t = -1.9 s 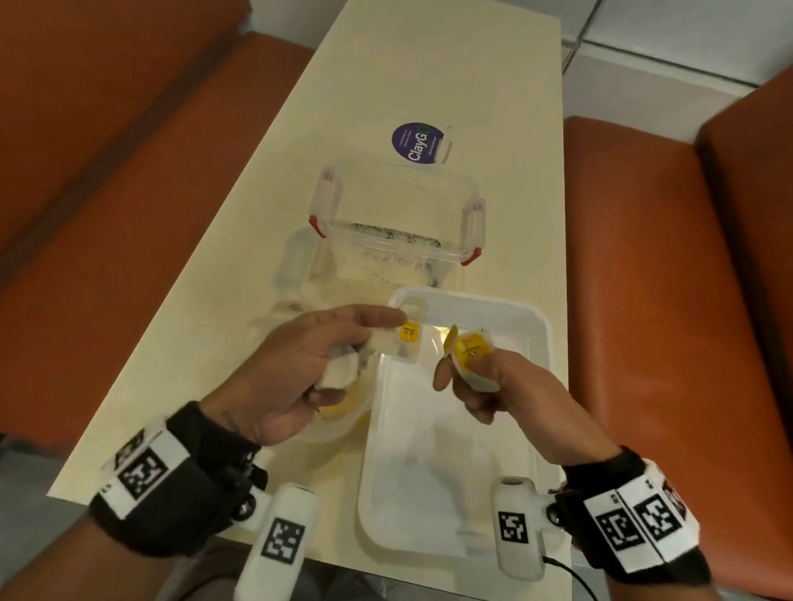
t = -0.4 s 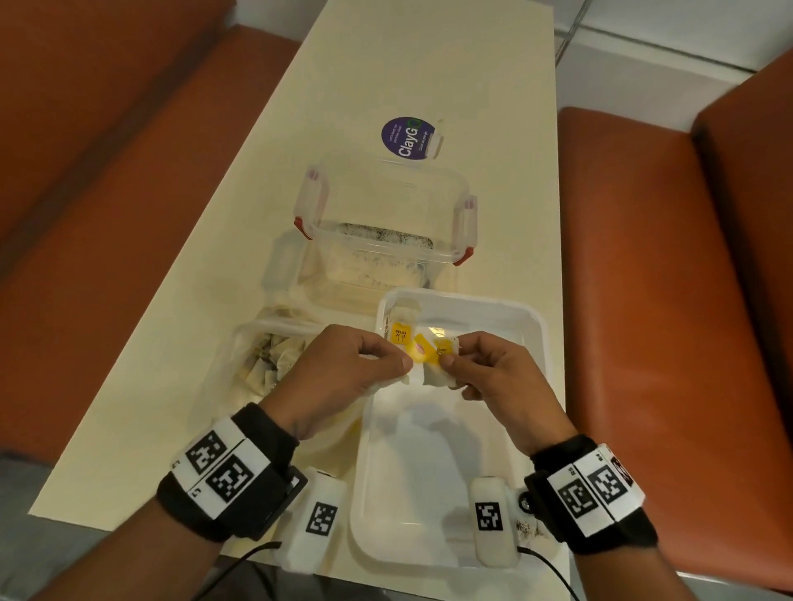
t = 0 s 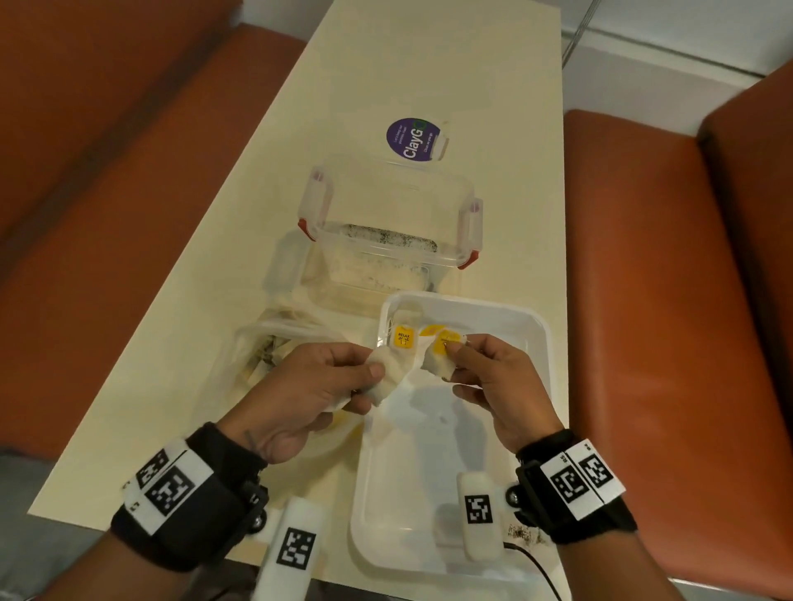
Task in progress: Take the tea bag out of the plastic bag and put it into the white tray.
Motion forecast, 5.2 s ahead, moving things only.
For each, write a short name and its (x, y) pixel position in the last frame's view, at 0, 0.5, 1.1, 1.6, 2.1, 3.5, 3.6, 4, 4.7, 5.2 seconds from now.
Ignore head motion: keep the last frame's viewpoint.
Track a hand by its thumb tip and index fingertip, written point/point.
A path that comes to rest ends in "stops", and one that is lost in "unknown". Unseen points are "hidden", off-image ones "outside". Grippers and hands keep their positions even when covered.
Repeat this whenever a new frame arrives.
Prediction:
tea bag with yellow tag: (441, 353) (415, 366) (413, 373) (400, 366) (402, 363) (395, 357) (394, 358) (395, 360) (398, 360) (398, 354)
tea bag with yellow tag: (384, 371) hidden hidden hidden hidden hidden hidden hidden hidden (347, 365)
left hand: (382, 369)/(388, 369) (406, 367)/(402, 354) (418, 398)/(401, 348) (379, 373)/(357, 349) (364, 371)/(345, 352) (408, 405)/(400, 398) (406, 404)/(400, 397) (410, 409)/(404, 410) (379, 406)/(345, 421) (358, 350)/(371, 318)
right hand: (450, 346)/(450, 351) (430, 358)/(423, 359) (423, 369)/(416, 360) (406, 360)/(411, 345) (402, 356)/(408, 332) (394, 352)/(407, 357) (390, 351)/(402, 354) (404, 346)/(418, 348) (388, 374)/(411, 381) (395, 359)/(407, 361)

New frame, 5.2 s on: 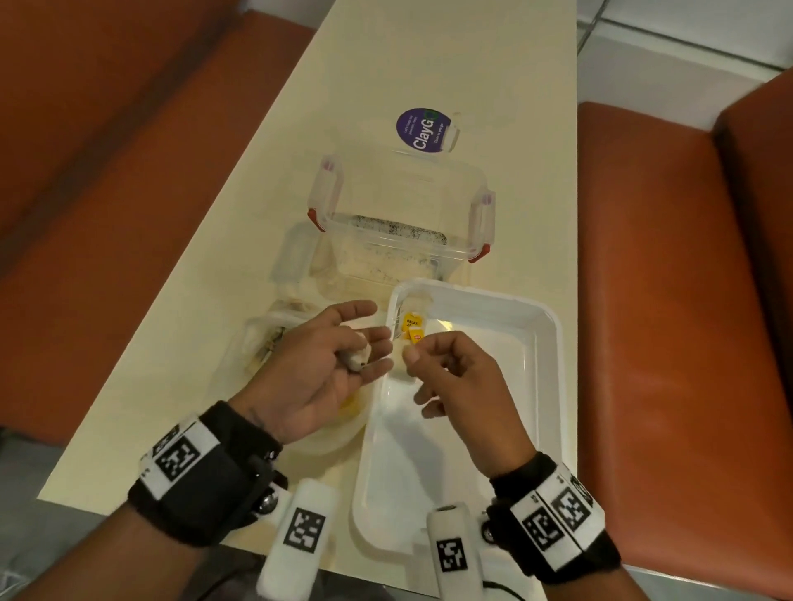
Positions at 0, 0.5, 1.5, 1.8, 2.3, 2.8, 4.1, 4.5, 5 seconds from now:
tea bag with yellow tag: (356, 357) (417, 339) (402, 364) stops
tea bag with yellow tag: hidden hidden hidden hidden hidden hidden hidden (335, 368) (284, 347)
left hand: (367, 342)/(381, 310) (408, 308)/(426, 313) (322, 355)/(317, 353) (302, 359)/(295, 356) (330, 398)/(311, 370) (301, 371)/(291, 365) (338, 388)/(341, 355) (347, 370)/(343, 356) (283, 340)/(304, 344)
right hand: (405, 351)/(416, 354) (417, 353)/(426, 354) (403, 353)/(411, 345) (411, 349)/(431, 341) (422, 354)/(433, 356) (342, 401)/(348, 375) (357, 361)/(361, 371) (358, 363)/(363, 372) (371, 370)/(376, 367)

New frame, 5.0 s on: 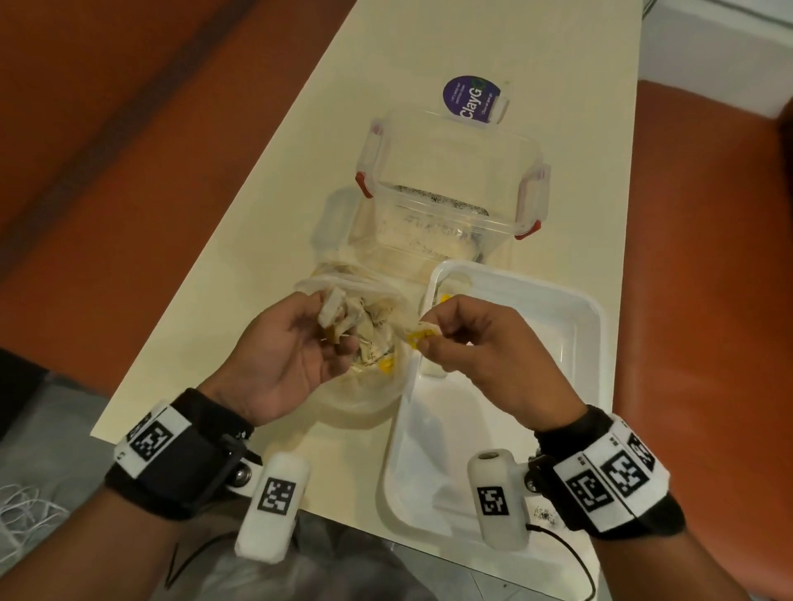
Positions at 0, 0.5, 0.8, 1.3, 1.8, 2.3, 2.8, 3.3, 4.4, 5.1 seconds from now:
tea bag with yellow tag: (419, 333) (461, 387) (439, 376) (436, 366) stops
tea bag with yellow tag: hidden (388, 371) (397, 377) (405, 404) (423, 386) (432, 397) (435, 431) (436, 439) (430, 389) hidden
tea bag with yellow tag: (332, 310) (362, 340) (374, 364) (380, 382) (395, 367) (392, 374) (410, 413) hidden (380, 372) (408, 386)
left hand: (331, 303)/(352, 308) (385, 312)/(364, 366) (408, 384)/(376, 375) (418, 408)/(397, 397) (432, 379)/(426, 376) (427, 380)/(447, 368) (451, 453)/(444, 449) (443, 425)/(413, 400) (393, 387)/(399, 386) (421, 400)/(415, 367)
right hand: (417, 339)/(423, 336) (462, 384)/(455, 375) (442, 382)/(456, 366) (437, 368)/(464, 354) (440, 377)/(439, 367) (472, 390)/(465, 382) (449, 424)/(428, 403) (440, 439)/(446, 428) (434, 390)/(457, 376) (433, 383)/(434, 393)

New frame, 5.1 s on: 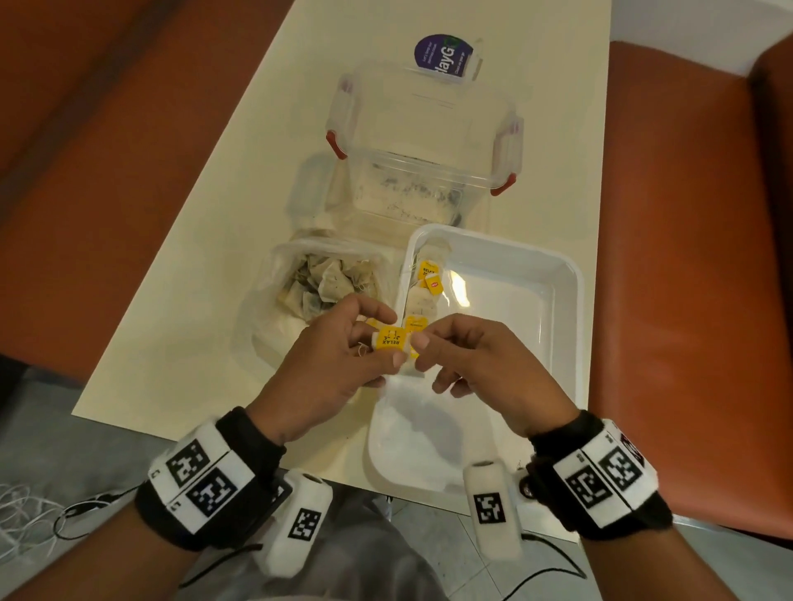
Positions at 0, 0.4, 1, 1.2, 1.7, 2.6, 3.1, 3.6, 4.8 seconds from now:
tea bag with yellow tag: (390, 340) (422, 335) (430, 342) (435, 355) (438, 351) (411, 366) (408, 365) hidden hidden
left hand: (403, 352)/(396, 321) (419, 357)/(429, 319) (413, 336)/(410, 312) (430, 368)/(442, 330) (439, 373)/(416, 352) (393, 382)/(368, 378) (339, 319)/(334, 315) (334, 326)/(355, 314) (329, 294)/(334, 273)
right hand: (414, 334)/(416, 346) (415, 343)/(427, 332) (435, 360)/(443, 325) (449, 356)/(447, 325) (444, 349)/(445, 347) (411, 380)/(434, 355) (409, 350)/(431, 335) (375, 348)/(372, 335) (376, 342)/(376, 344)

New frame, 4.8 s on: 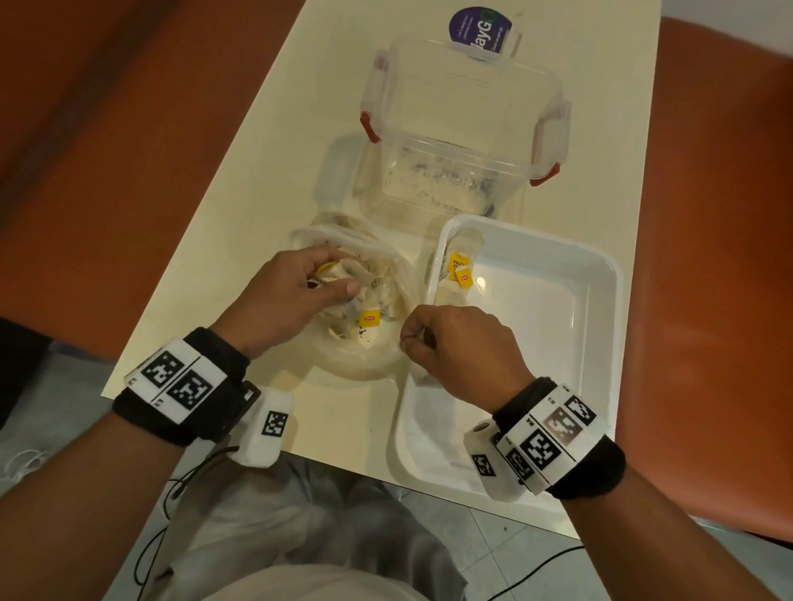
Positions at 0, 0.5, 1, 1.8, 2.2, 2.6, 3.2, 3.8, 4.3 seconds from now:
tea bag with yellow tag: (346, 275) (365, 289) (427, 288) (446, 335) (459, 352) (430, 395) (431, 387) (437, 385) (442, 382)
tea bag with yellow tag: hidden (343, 293) (343, 252) (411, 315) (377, 328) (359, 343) (373, 332) (452, 362) (490, 370)
left hand: (360, 286)/(364, 264) (360, 257)/(367, 249) (366, 265)/(377, 241) (462, 337)/(437, 333) (418, 338)/(408, 338) (395, 344)/(383, 350) (368, 304)/(402, 319) (441, 375)/(465, 349) (450, 412)/(445, 417)
right hand: (406, 336)/(404, 338) (374, 311)/(399, 286) (429, 284)/(425, 277) (462, 312)/(452, 322) (465, 348)/(469, 345) (437, 384)/(439, 380) (434, 362)/(450, 364) (465, 340)/(457, 342) (491, 369)/(495, 347)

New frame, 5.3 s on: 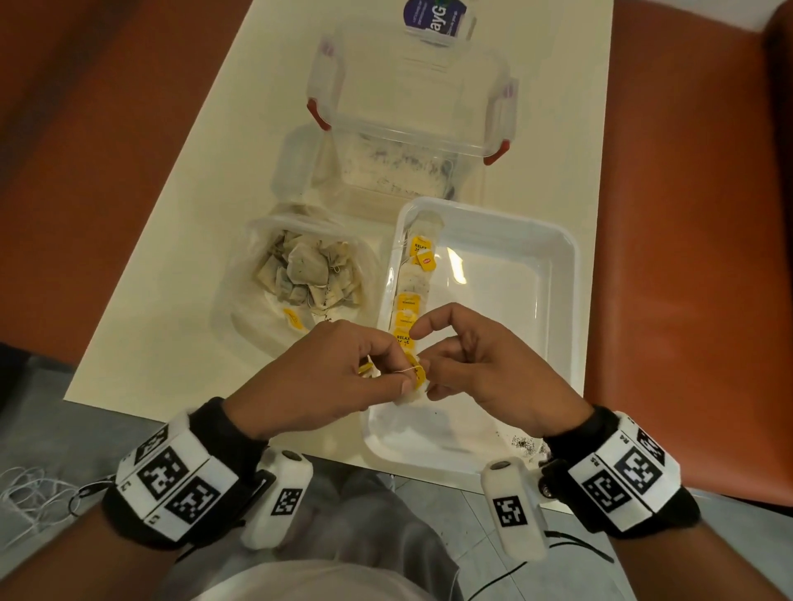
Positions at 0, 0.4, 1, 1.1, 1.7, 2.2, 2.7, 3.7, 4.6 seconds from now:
tea bag with yellow tag: (418, 375) (419, 377) (403, 404) (400, 401) (397, 378) (394, 385) stops
tea bag with yellow tag: (367, 368) (366, 372) hidden hidden hidden (338, 356) (375, 354) (402, 369) (394, 415)
left hand: (414, 383)/(411, 389) (412, 395)/(416, 391) (362, 320)/(365, 315) (357, 318)/(359, 317) (354, 328)/(352, 329) (355, 350)/(359, 323) (367, 368)/(385, 309) (400, 358)/(421, 352) (341, 358)/(341, 363)
right hand: (421, 364)/(413, 338) (421, 376)/(415, 337) (407, 397)/(392, 389) (402, 389)/(386, 386) (406, 359)/(406, 351) (401, 354)/(409, 347) (385, 348)/(389, 332) (417, 350)/(404, 344) (399, 406)/(400, 403)

